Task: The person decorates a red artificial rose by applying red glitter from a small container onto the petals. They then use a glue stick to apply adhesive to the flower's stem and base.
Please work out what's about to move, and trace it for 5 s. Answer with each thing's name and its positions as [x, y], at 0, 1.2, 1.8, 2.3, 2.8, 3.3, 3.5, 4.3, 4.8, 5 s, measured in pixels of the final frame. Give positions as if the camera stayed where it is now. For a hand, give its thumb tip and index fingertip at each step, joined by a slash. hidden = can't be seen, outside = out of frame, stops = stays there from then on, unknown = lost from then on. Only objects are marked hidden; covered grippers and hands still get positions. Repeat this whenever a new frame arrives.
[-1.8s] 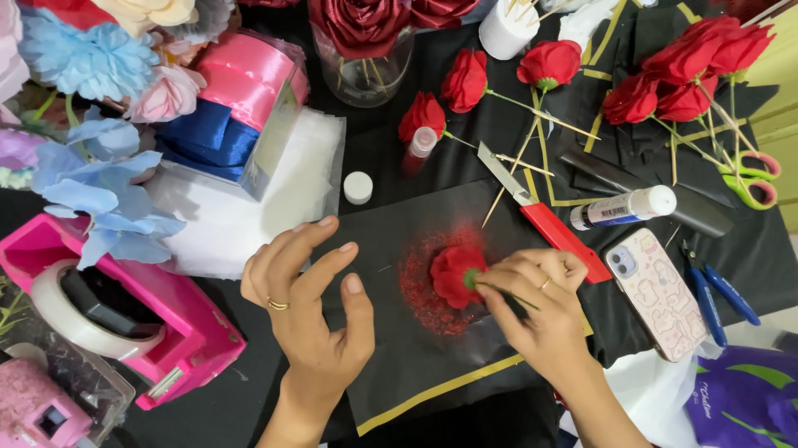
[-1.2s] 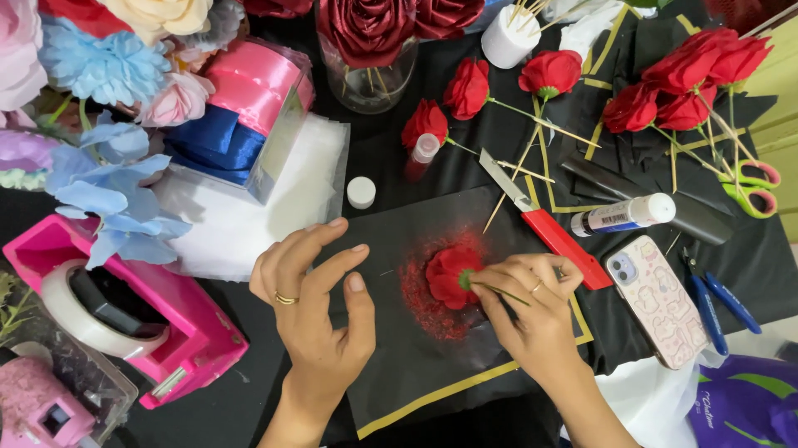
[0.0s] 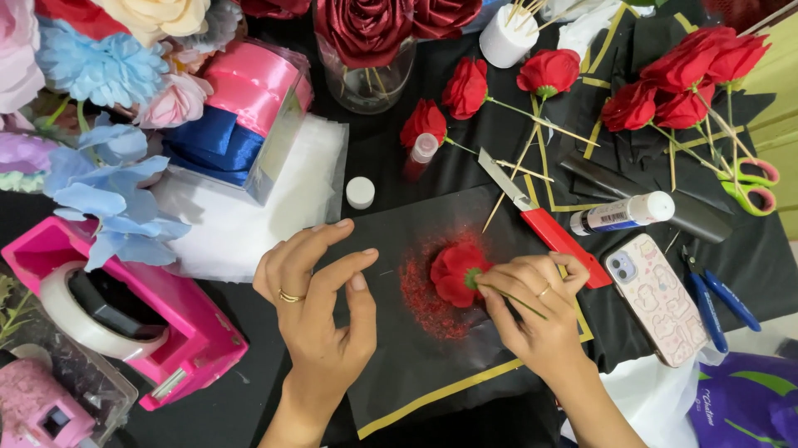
red artificial rose with green stem: [461, 275] [439, 285] [440, 286] [452, 277] [458, 278] stops
right hand: [482, 281]/[480, 282] [459, 305]/[450, 307] [456, 301]/[454, 311] [471, 293]/[469, 296] [480, 295]/[480, 297] [475, 294]/[477, 294] [476, 290]/[480, 295] [476, 291]/[482, 298] stops

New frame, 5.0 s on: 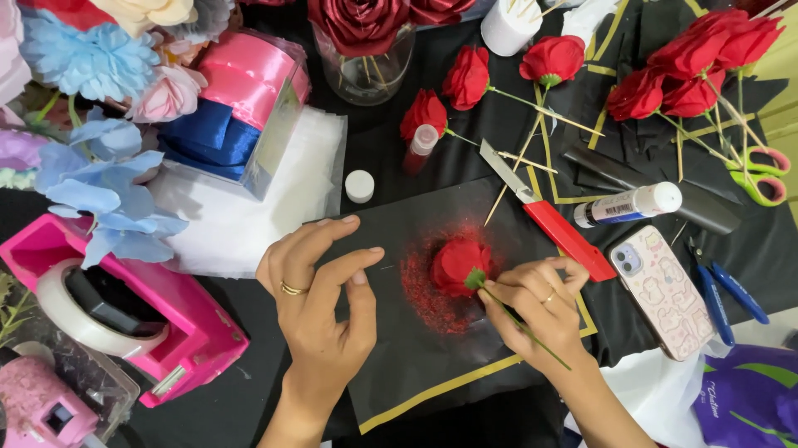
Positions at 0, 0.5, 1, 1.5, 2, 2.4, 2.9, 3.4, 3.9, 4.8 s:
red artificial rose with green stem: [463, 268] [468, 265] [460, 270] [458, 266] [469, 273] [477, 278] [476, 277] [479, 279] [495, 272] [565, 281]
left hand: [352, 263]/[379, 253] [352, 263]/[377, 255] [349, 263]/[376, 253] [347, 264]/[375, 254] [345, 264]/[372, 254] [343, 267]/[368, 256] [327, 263]/[357, 256] [330, 259]/[360, 253] [343, 255]/[370, 246] [364, 206]/[379, 177]
right hand: [481, 286]/[489, 297] [488, 284]/[498, 298] [477, 288]/[489, 300] [480, 282]/[487, 294] [516, 300]/[521, 286] [563, 355]/[565, 327] [567, 378]/[553, 369] [560, 377]/[547, 358] [529, 356]/[534, 322] [589, 319]/[579, 314]

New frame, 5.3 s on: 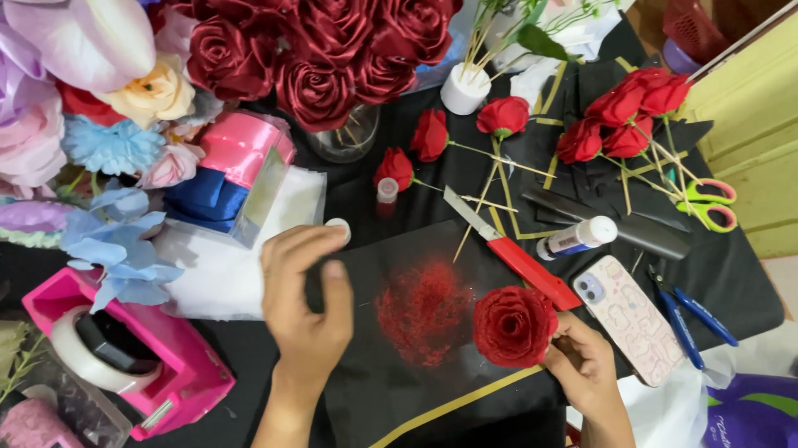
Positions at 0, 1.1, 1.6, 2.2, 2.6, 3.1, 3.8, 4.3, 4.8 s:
red artificial rose with green stem: [514, 326] [481, 307] [476, 314] [479, 311] [484, 314] [487, 313] [482, 286] [476, 293] [475, 292]
left hand: [330, 259]/[341, 242] [337, 252]/[336, 222] [341, 253]/[340, 224] stops
right hand: [540, 344]/[535, 342] [531, 326]/[536, 315] [524, 328]/[519, 330] [524, 328]/[523, 323] [527, 329]/[523, 320] [538, 332]/[547, 312] [531, 307]/[563, 283] [529, 307]/[518, 299] [529, 306]/[519, 294]

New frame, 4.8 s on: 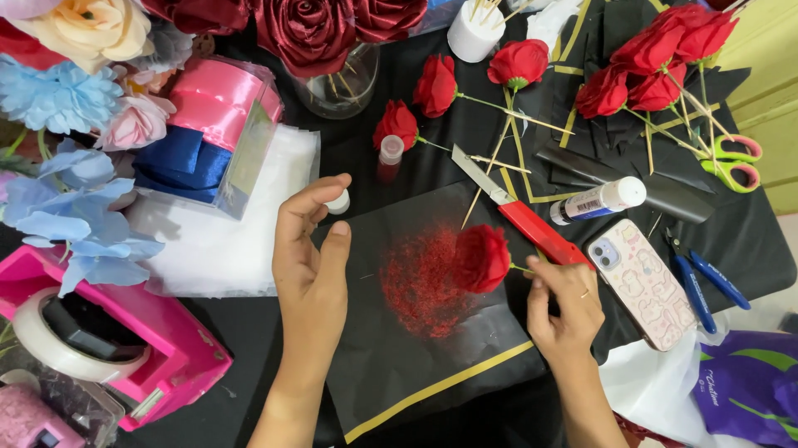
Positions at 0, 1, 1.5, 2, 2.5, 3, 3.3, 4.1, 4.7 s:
red artificial rose with green stem: [481, 259] [486, 261] [475, 271] [474, 268] [481, 267] [472, 266] [475, 264] [470, 265] [467, 270]
right hand: [539, 272]/[529, 260] [538, 275]/[523, 262] [532, 278]/[526, 258] [532, 279]/[521, 264] [541, 278]/[548, 257] [536, 278]/[559, 251] [535, 277]/[529, 261] [535, 276]/[531, 259] [534, 277]/[512, 273]

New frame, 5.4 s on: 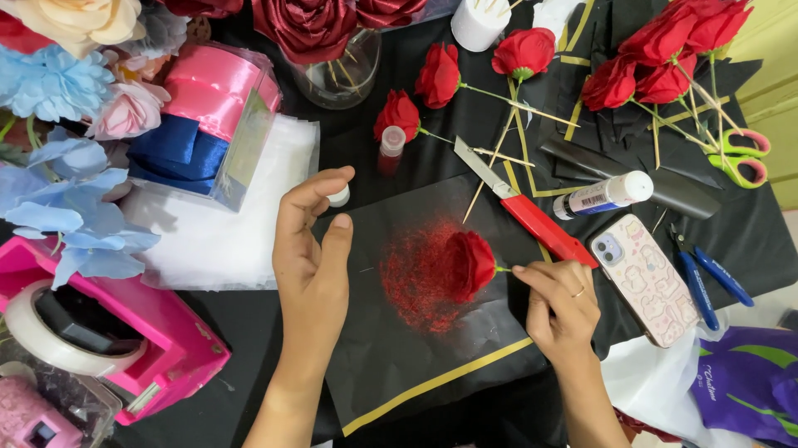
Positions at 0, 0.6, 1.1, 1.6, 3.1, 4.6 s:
red artificial rose with green stem: [470, 266] [473, 277] [479, 278] [478, 270] [485, 272] [565, 324]
right hand: [542, 273]/[513, 267] [535, 278]/[519, 266] [536, 276]/[524, 273] [537, 276]/[532, 265] [546, 271]/[534, 272] [613, 298]/[546, 268]

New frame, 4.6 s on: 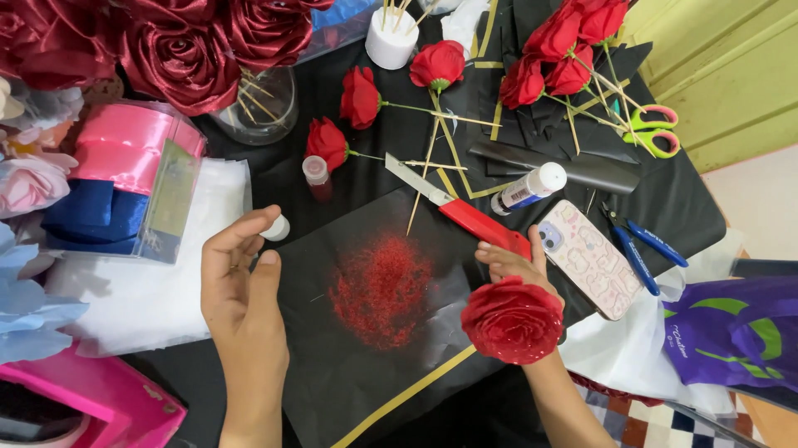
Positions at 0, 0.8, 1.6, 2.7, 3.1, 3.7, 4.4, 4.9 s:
red artificial rose with green stem: [512, 321] [439, 274] [605, 218] [567, 96] [570, 133] [563, 106] [553, 117] [553, 117]
right hand: [550, 288]/[489, 269] [485, 272]/[486, 259] [626, 236]/[634, 238] [619, 98]/[618, 99] [629, 105]/[620, 106] [598, 116]/[595, 114] [598, 95]/[569, 77] [422, 123]/[429, 140]

